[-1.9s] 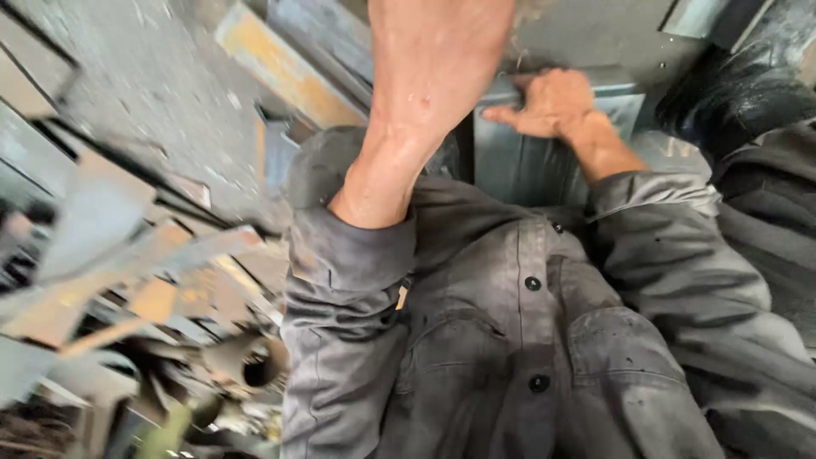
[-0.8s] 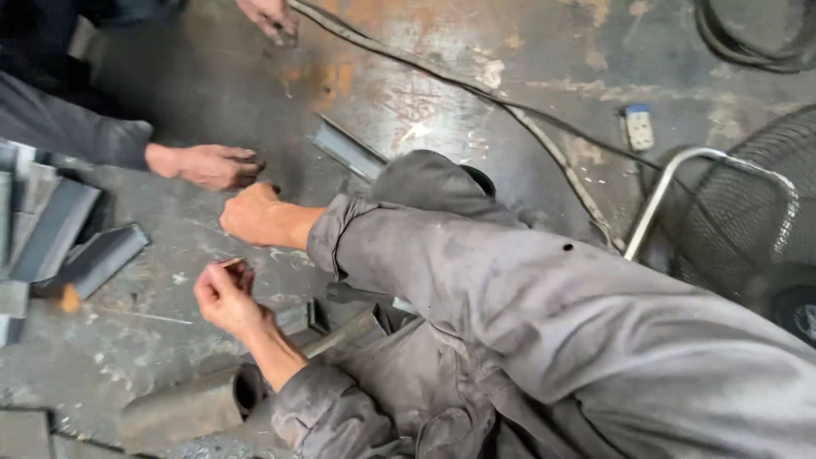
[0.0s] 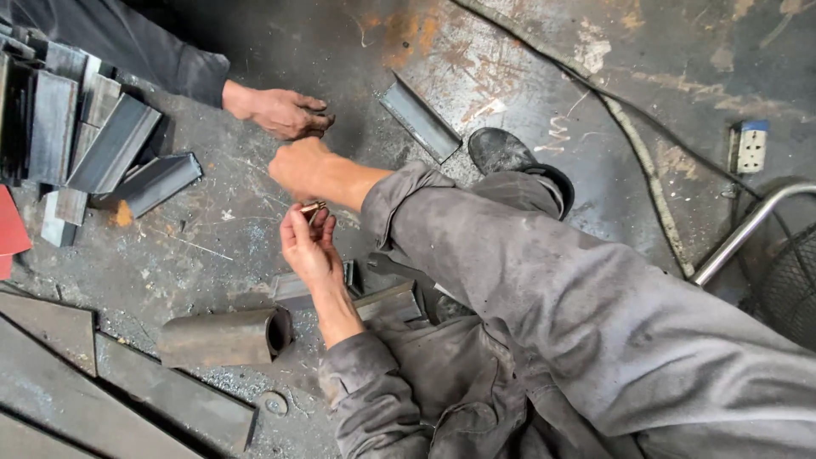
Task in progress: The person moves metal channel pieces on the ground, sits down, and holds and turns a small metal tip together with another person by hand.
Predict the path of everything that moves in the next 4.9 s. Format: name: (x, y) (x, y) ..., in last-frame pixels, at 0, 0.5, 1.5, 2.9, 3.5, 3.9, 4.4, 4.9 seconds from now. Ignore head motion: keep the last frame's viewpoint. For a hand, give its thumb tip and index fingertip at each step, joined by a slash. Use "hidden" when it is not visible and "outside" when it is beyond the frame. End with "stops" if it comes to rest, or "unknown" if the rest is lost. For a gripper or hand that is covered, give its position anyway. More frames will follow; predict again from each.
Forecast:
small brass metal tip: (312, 208) (289, 228) (304, 201) (292, 227) (296, 218) stops
left hand: (293, 214)/(298, 208) (271, 235)/(275, 226) (289, 200)/(292, 187) (287, 234)/(289, 222) (288, 228)/(296, 217) (287, 231)/(290, 218) (275, 233)/(291, 225) (284, 229)/(303, 215)
right hand: (300, 192)/(295, 181) (296, 208)/(254, 208) (305, 216)/(326, 197) (290, 224)/(293, 221) (293, 218)/(291, 210) (293, 226)/(298, 223) (302, 222)/(305, 213) (293, 221)/(296, 213)

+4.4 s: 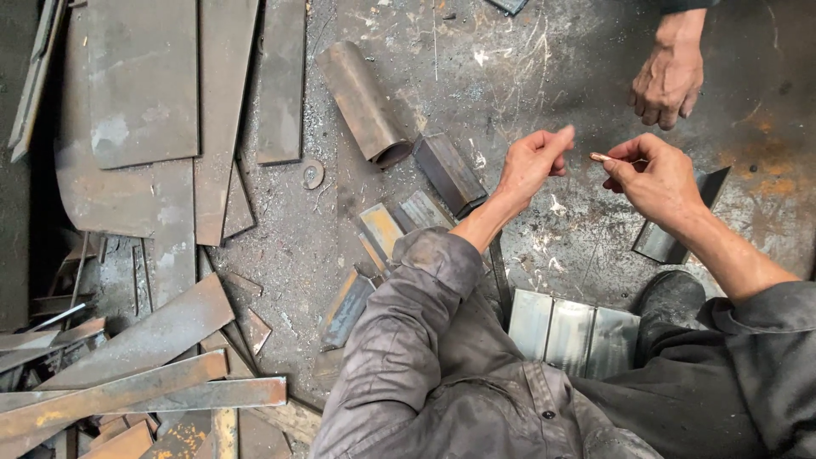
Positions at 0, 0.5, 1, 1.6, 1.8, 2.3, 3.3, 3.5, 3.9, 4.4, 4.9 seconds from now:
left hand: (567, 136)/(570, 147) (583, 146)/(594, 157) (588, 146)/(587, 159) (591, 153)/(596, 147) (589, 150)/(593, 142) (588, 157)/(593, 144) (591, 151)/(594, 140) (588, 151)/(591, 139) (589, 149)/(591, 138) (589, 146)/(592, 140) (580, 140)/(580, 160)
right hand: (608, 164)/(613, 162) (613, 156)/(616, 154) (602, 167)/(603, 160) (592, 164)/(604, 153) (590, 167)/(595, 143) (586, 175)/(592, 150) (590, 169)/(602, 155) (592, 170)/(598, 153) (590, 168)/(601, 154) (586, 167)/(603, 156) (588, 168)/(607, 161)

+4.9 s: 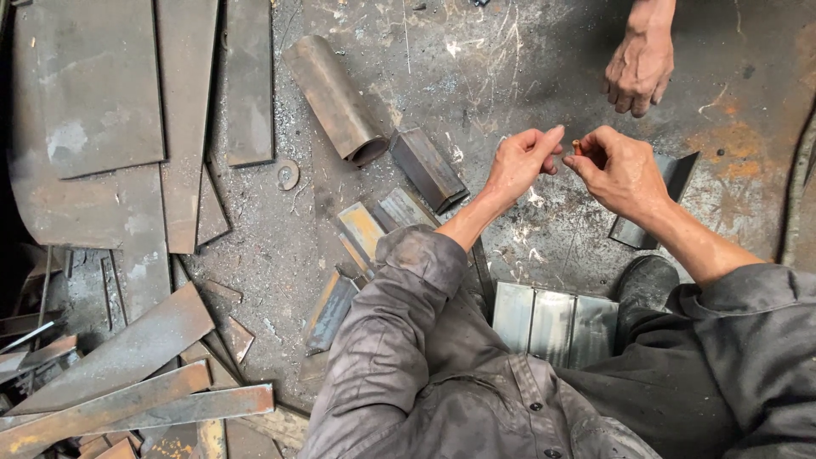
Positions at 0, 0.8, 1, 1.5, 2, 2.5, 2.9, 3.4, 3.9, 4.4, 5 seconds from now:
left hand: (558, 131)/(559, 150) (558, 136)/(565, 136) (563, 141)/(566, 138) (575, 144)/(575, 130) (564, 134)/(571, 123) (564, 137)/(569, 122) (559, 132)/(566, 118) (565, 136)/(570, 121) (566, 137)/(575, 128) (562, 134)/(572, 126) (561, 136)/(567, 121)
right hand: (568, 159)/(585, 151) (570, 149)/(583, 150) (576, 152)/(591, 145) (573, 154)/(581, 140) (570, 156)/(582, 144) (573, 153)/(580, 137) (571, 151)/(574, 134) (573, 150)/(580, 137) (574, 149)/(584, 139) (573, 149)/(587, 144) (571, 152)/(576, 140)

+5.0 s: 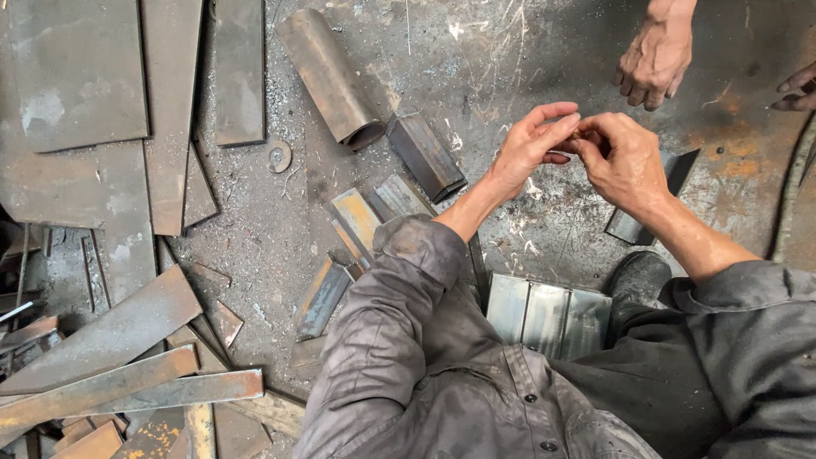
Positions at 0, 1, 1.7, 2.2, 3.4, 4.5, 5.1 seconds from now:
left hand: (567, 124)/(573, 109) (562, 119)/(566, 129) (565, 126)/(570, 128) (567, 127)/(571, 129) (564, 129)/(572, 122) (563, 126)/(579, 129) (566, 125)/(584, 128)

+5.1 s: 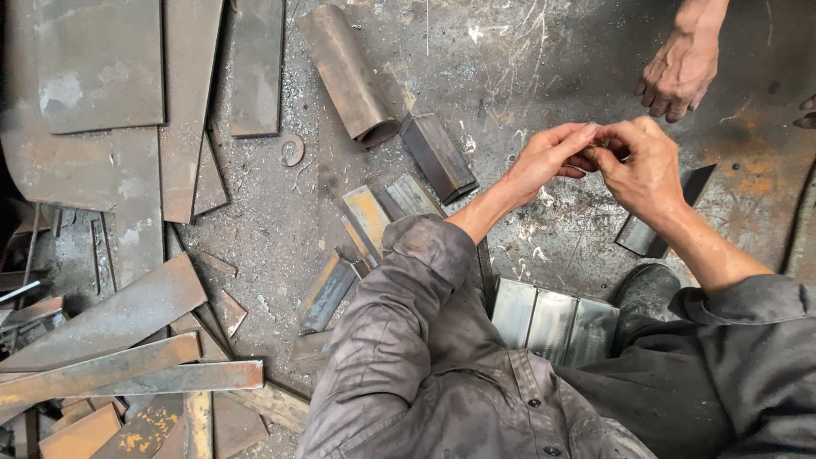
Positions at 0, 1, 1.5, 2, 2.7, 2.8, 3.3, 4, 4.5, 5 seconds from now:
left hand: (585, 130)/(603, 135) (582, 124)/(592, 142) (581, 127)/(589, 139) (578, 126)/(592, 125) (578, 124)/(595, 140) (575, 124)/(594, 138) (577, 133)/(582, 140) (578, 131)/(590, 137) (577, 128)/(586, 130) (562, 125)/(570, 135)

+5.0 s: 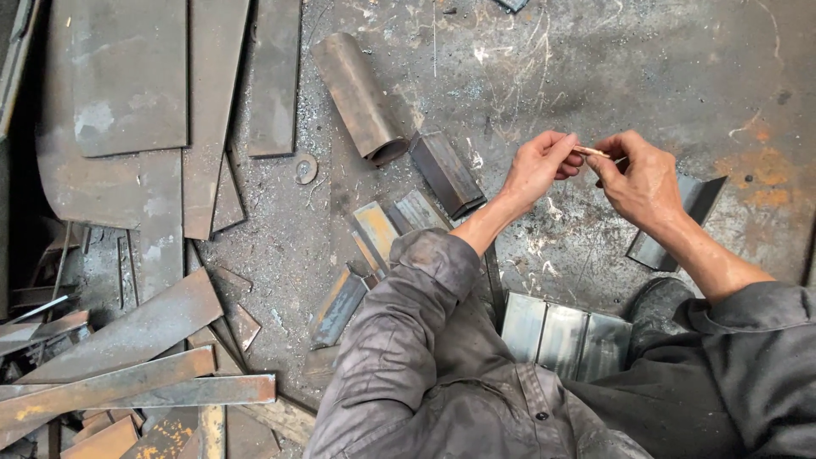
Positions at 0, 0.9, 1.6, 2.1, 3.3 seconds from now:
left hand: (570, 137)/(579, 147) (575, 140)/(592, 151) (588, 146)/(604, 158) (573, 139)/(589, 155) (586, 145)/(605, 160)

